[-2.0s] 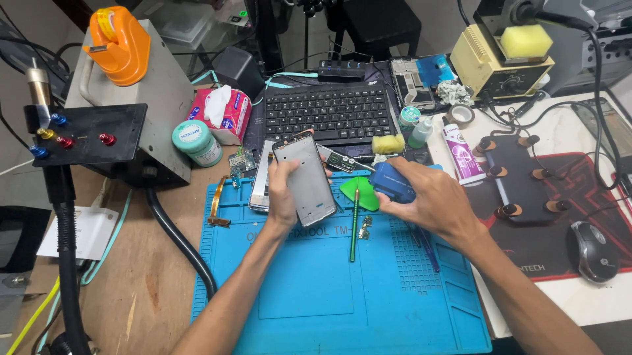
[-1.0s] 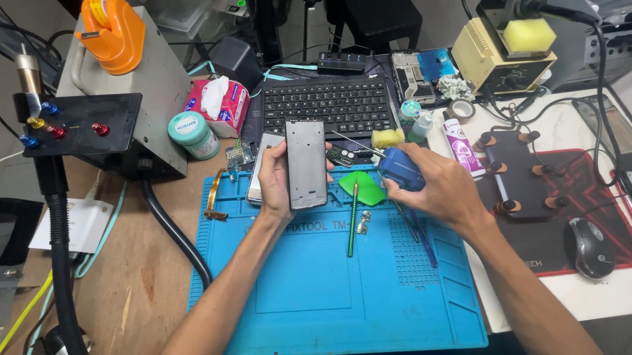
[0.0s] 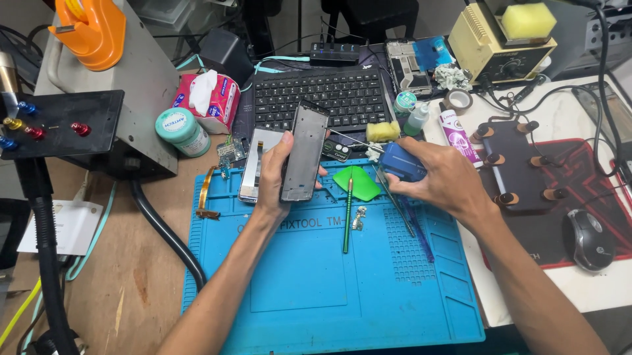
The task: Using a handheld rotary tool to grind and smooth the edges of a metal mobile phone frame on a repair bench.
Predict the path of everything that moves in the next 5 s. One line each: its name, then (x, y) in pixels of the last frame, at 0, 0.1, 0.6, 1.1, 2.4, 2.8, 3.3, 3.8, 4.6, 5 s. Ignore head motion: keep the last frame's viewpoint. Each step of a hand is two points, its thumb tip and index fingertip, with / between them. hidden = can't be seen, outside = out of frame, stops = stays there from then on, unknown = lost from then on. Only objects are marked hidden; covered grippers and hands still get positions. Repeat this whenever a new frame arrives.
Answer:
blue handheld rotary tool: (402, 163) (402, 163) (401, 166) (401, 166) (398, 171) (398, 171) (401, 169) (398, 172) stops
right hand: (381, 181)/(395, 147) (381, 182)/(395, 149) (381, 185)/(394, 154) (381, 185)/(394, 153) (379, 189)/(389, 159) (379, 190)/(390, 161) (381, 189)/(392, 159) (379, 192)/(390, 161) stops

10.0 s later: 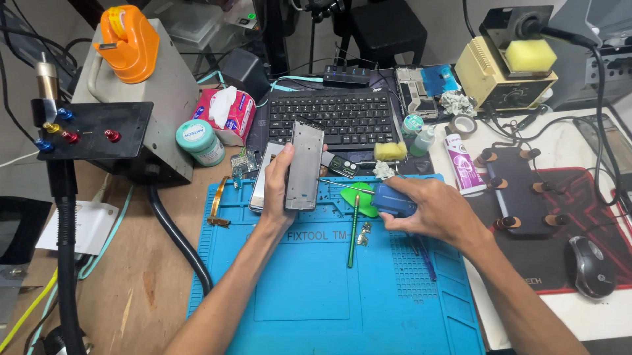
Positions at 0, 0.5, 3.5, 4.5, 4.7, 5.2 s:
gray metal phone frame: (304, 166) (312, 174) (370, 185) (359, 197) (362, 193) (365, 190)
blue handheld rotary tool: (394, 200) (398, 194) (414, 190) (403, 200) (407, 197) (411, 194)
left hand: (290, 143)/(322, 142) (301, 144)/(331, 155) unknown
right hand: (379, 219)/(385, 190) (381, 212)/(389, 183) (384, 182)/(395, 167) (377, 193)/(386, 176) (378, 190)/(387, 174) (383, 190)/(393, 173)

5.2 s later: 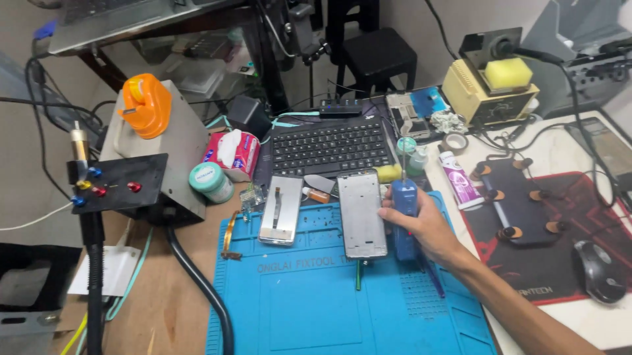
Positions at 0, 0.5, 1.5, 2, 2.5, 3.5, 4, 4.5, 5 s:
gray metal phone frame: (361, 214) (366, 209) (359, 218) (366, 215) (366, 215) (325, 211) stops
blue handheld rotary tool: (405, 214) (409, 209) (401, 215) (408, 217) (408, 217) (394, 216) (402, 228) (411, 222) (411, 225)
left hand: (234, 88)/(232, 73) (275, 109)/(272, 96) unknown
right hand: (378, 212)/(387, 196) (381, 207)/(391, 192) (374, 214)/(383, 197) (380, 212)/(389, 195) (379, 212)/(389, 195) (377, 235)/(373, 206) (389, 246)/(383, 212) (397, 236)/(397, 206) (397, 242)/(395, 210)

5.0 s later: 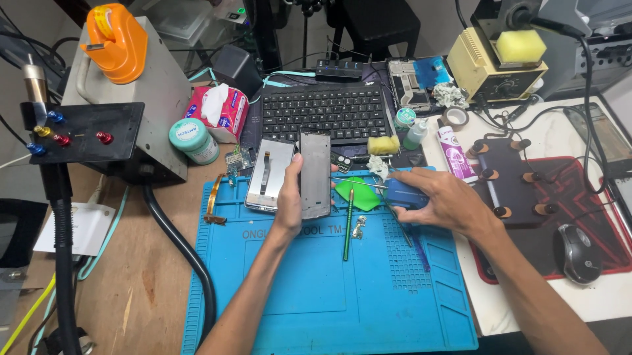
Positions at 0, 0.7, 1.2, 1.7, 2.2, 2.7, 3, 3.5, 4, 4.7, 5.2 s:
gray metal phone frame: (315, 175) (316, 175) (316, 175) (318, 177) (320, 178) (323, 179) (326, 180) (320, 177) (355, 200) (388, 230) (393, 234)
blue handheld rotary tool: (406, 194) (408, 195) (408, 195) (410, 194) (411, 193) (411, 192) (414, 187) (408, 190) (397, 210) (415, 214) (419, 216)
left hand: (298, 156)/(329, 151) (300, 157)/(332, 153) (301, 159)/(332, 153) (303, 159)/(334, 155) (308, 162)/(330, 149) (314, 164)/(327, 144) (316, 167)/(328, 147) (308, 162)/(327, 147) (369, 198)/(367, 171) (347, 192)/(341, 186) (344, 199)/(341, 199)
right hand: (390, 210)/(391, 179) (393, 209)/(393, 178) (394, 211)/(393, 180) (396, 209)/(397, 178) (397, 209)/(397, 178) (397, 207)/(399, 176) (400, 200)/(403, 170) (396, 206)/(398, 177) (386, 216)/(369, 202) (400, 224)/(386, 212) (407, 226)/(392, 203)

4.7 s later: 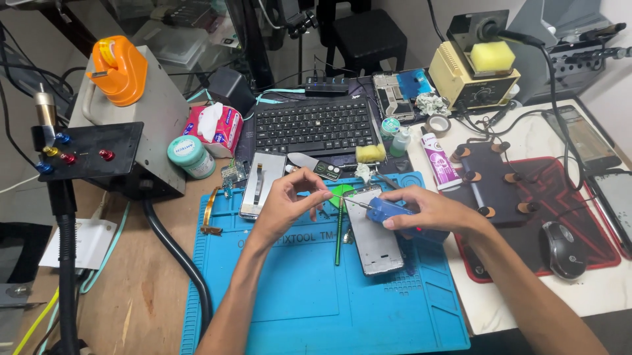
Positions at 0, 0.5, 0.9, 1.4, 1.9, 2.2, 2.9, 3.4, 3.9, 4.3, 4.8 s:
gray metal phone frame: (373, 232) (380, 236) (388, 238) (399, 238) (400, 242) (401, 241) (394, 233) stops
blue handheld rotary tool: (398, 216) (403, 218) (408, 220) (418, 222) (419, 224) (419, 223) (414, 214) stops
left hand: (331, 196)/(326, 191) (328, 203)/(325, 203) (326, 213)/(324, 214) (330, 217)/(327, 218) (331, 222)/(326, 224) (328, 218)/(320, 222) (344, 207)/(340, 203) (340, 201)/(335, 203) (339, 203)/(334, 200) (337, 211)/(332, 207) (334, 211)/(330, 212)
right hand: (383, 225)/(372, 216) (392, 227)/(379, 207) (395, 232)/(382, 208) (402, 234)/(389, 208) (403, 234)/(389, 208) (409, 232)/(398, 206) (403, 224)/(389, 209) (401, 219)/(388, 208) (396, 225)/(383, 216) (399, 227)/(385, 216) (398, 227)/(385, 209)

